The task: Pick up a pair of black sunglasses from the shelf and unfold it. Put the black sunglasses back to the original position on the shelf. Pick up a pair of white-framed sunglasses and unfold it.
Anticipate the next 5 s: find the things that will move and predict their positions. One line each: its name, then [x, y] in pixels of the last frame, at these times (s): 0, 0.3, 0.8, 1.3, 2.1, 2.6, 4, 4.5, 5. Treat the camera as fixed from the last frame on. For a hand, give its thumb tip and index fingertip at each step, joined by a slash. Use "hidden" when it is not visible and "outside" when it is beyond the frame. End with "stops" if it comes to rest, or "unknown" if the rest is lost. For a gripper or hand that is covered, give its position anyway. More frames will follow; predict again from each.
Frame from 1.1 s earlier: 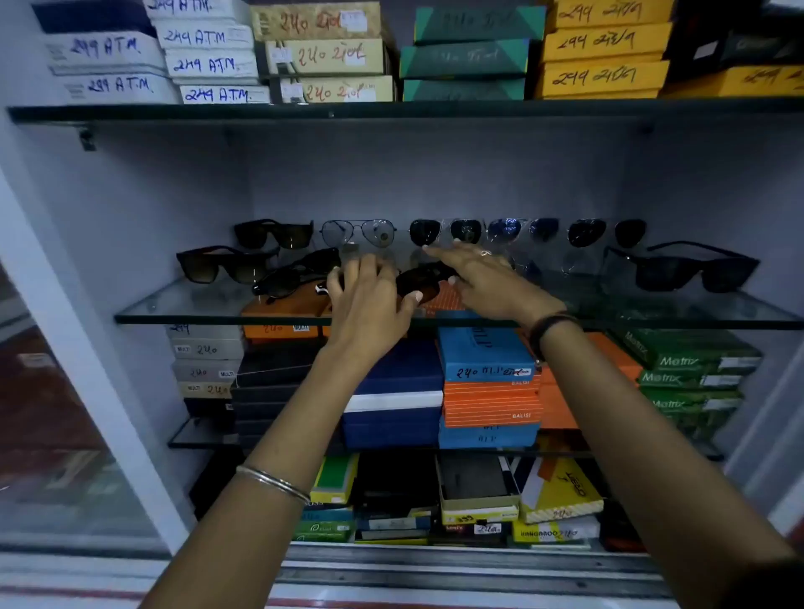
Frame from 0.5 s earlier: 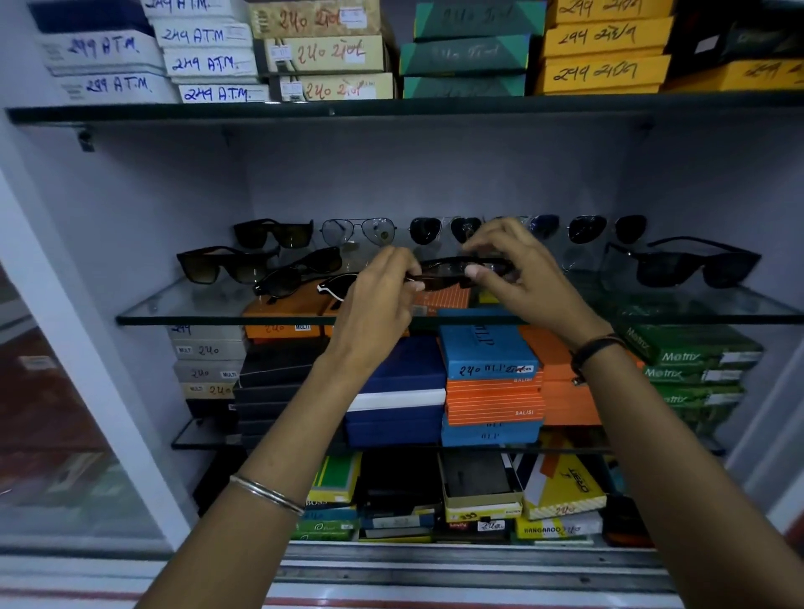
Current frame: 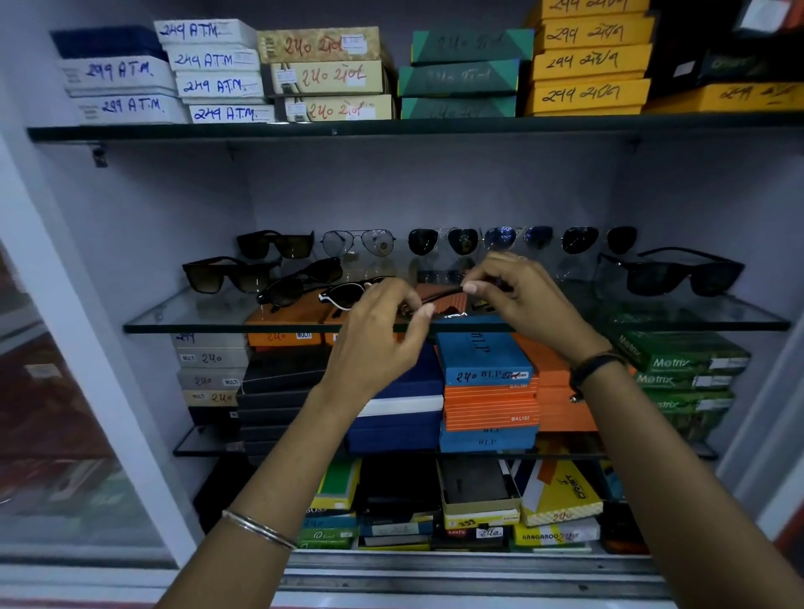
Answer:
black sunglasses: [446, 305] [448, 311] [449, 335] [473, 307] [548, 275] [552, 278] [561, 275] stops
white-framed sunglasses: [352, 295] [352, 295] [352, 295] [352, 295] [352, 295] [352, 295] [394, 281] [423, 300] [428, 277]
left hand: [430, 305]/[420, 303] [416, 282]/[413, 284] [382, 264]/[383, 270] [410, 258]/[412, 270] [507, 253]/[503, 254] [507, 267]/[506, 253] [372, 270]/[366, 283] [394, 280]/[386, 287] [388, 250]/[384, 263]
right hand: [465, 285]/[463, 289] [468, 284]/[473, 251] [456, 321]/[460, 326] [537, 249]/[530, 252] [610, 261]/[607, 255] [616, 263]/[605, 253] [416, 257]/[415, 259] [468, 243]/[458, 242] [455, 259]/[460, 250]

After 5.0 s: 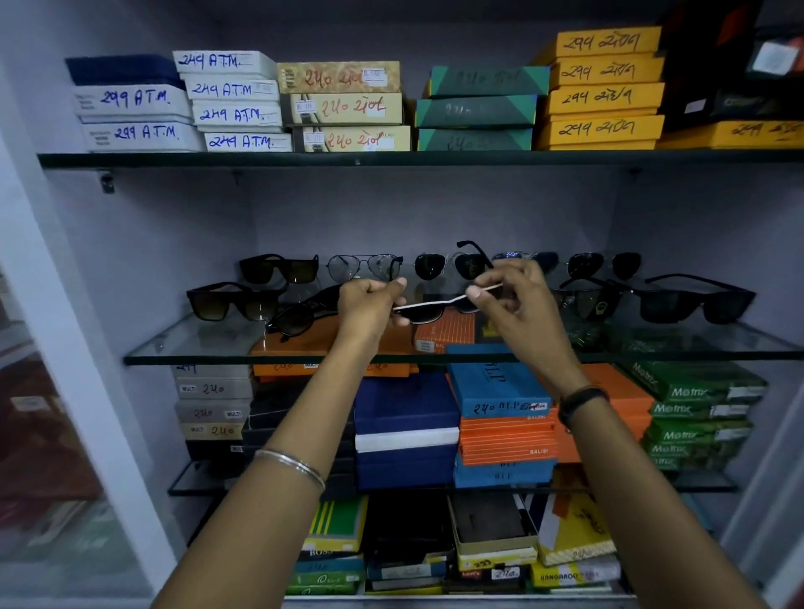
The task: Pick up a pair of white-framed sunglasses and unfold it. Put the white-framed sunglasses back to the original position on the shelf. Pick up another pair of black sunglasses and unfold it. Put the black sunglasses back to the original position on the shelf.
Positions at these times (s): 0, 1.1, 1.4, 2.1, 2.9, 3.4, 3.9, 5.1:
white-framed sunglasses: [443, 305] [456, 304] [453, 302] [477, 304] stops
black sunglasses: [306, 313] [306, 313] [314, 301] [357, 311] [369, 328] [383, 342] [364, 321] [355, 302]
left hand: [402, 278]/[398, 292] [420, 280]/[407, 266] [319, 295]/[299, 289] [352, 326]/[352, 280] [329, 272]/[333, 275] [329, 259]/[361, 285] [326, 287]/[323, 274] [309, 297]/[311, 276]
right hand: [474, 289]/[477, 279] [499, 294]/[497, 275] [464, 301]/[463, 285] [376, 294]/[381, 279] [412, 293]/[401, 295] [419, 262]/[416, 261] [413, 271]/[418, 263] [384, 298]/[393, 289]

